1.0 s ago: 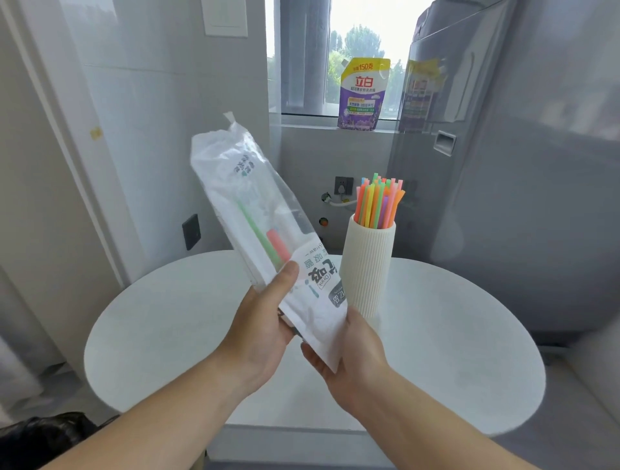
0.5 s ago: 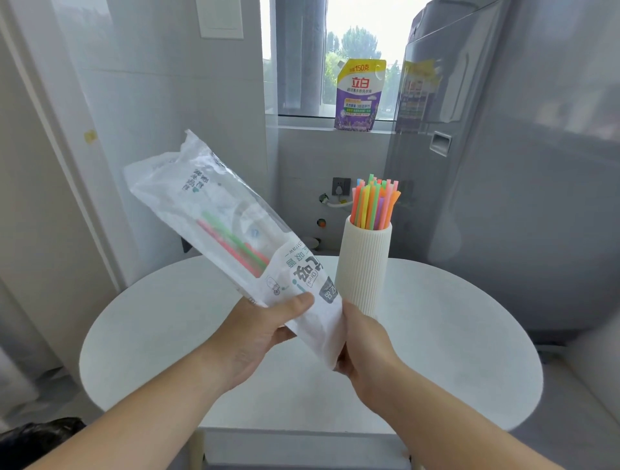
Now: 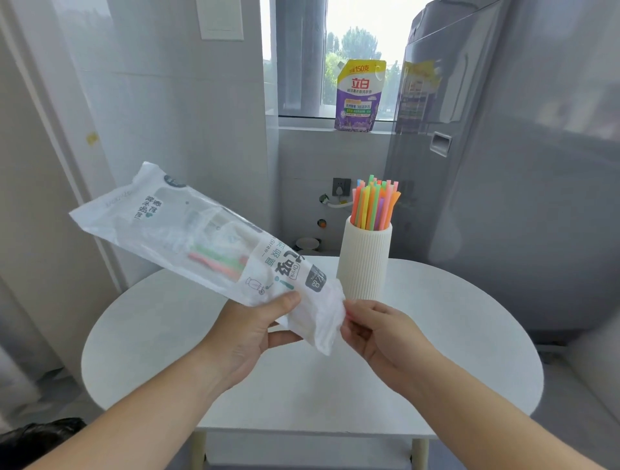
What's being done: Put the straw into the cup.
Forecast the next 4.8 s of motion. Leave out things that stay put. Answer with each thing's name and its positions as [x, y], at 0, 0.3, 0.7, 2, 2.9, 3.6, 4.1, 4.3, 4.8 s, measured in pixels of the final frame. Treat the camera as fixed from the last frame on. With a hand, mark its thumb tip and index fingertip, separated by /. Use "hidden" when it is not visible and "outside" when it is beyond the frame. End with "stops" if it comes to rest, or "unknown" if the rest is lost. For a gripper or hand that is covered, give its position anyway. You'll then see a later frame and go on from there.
white translucent plastic straw package: [219, 250] [214, 261] [209, 267] [200, 280] [205, 277] [209, 277] [208, 276] [211, 276] [238, 275]
bunch of pink and green straws: [262, 282] [271, 280] [332, 279] [478, 161] [427, 131] [382, 193] hidden hidden hidden
left hand: [298, 297]/[297, 273] [296, 288]/[295, 267] [289, 285]/[289, 263] [274, 285]/[273, 269] [279, 288]/[277, 267] [282, 289]/[279, 269] [283, 289]/[280, 270] [284, 290]/[283, 270] [301, 289]/[311, 280]
right hand: [341, 305]/[338, 311] [345, 293]/[347, 295] [368, 272]/[369, 272] [504, 119]/[495, 134] [426, 95]/[426, 103] [375, 172]/[396, 123] [349, 192]/[360, 165] [348, 199]/[360, 166] [348, 263]/[340, 287]

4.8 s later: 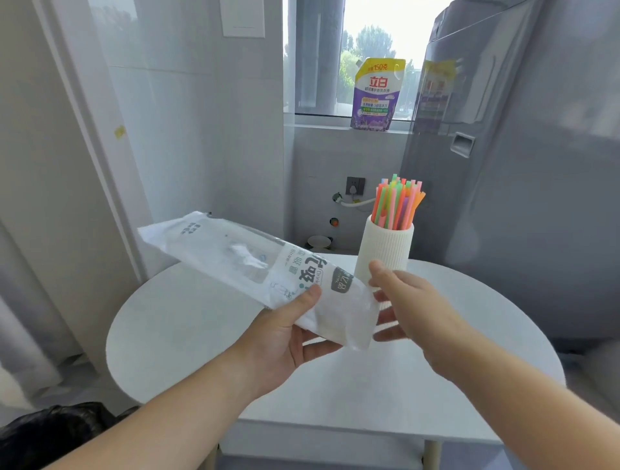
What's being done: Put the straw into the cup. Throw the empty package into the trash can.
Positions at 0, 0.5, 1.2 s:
white translucent plastic straw package: [262, 269] [262, 348] outside
left hand: [324, 286]/[332, 277] [258, 346]/[269, 346] outside
right hand: [371, 262]/[361, 285] [303, 363]/[294, 365] outside

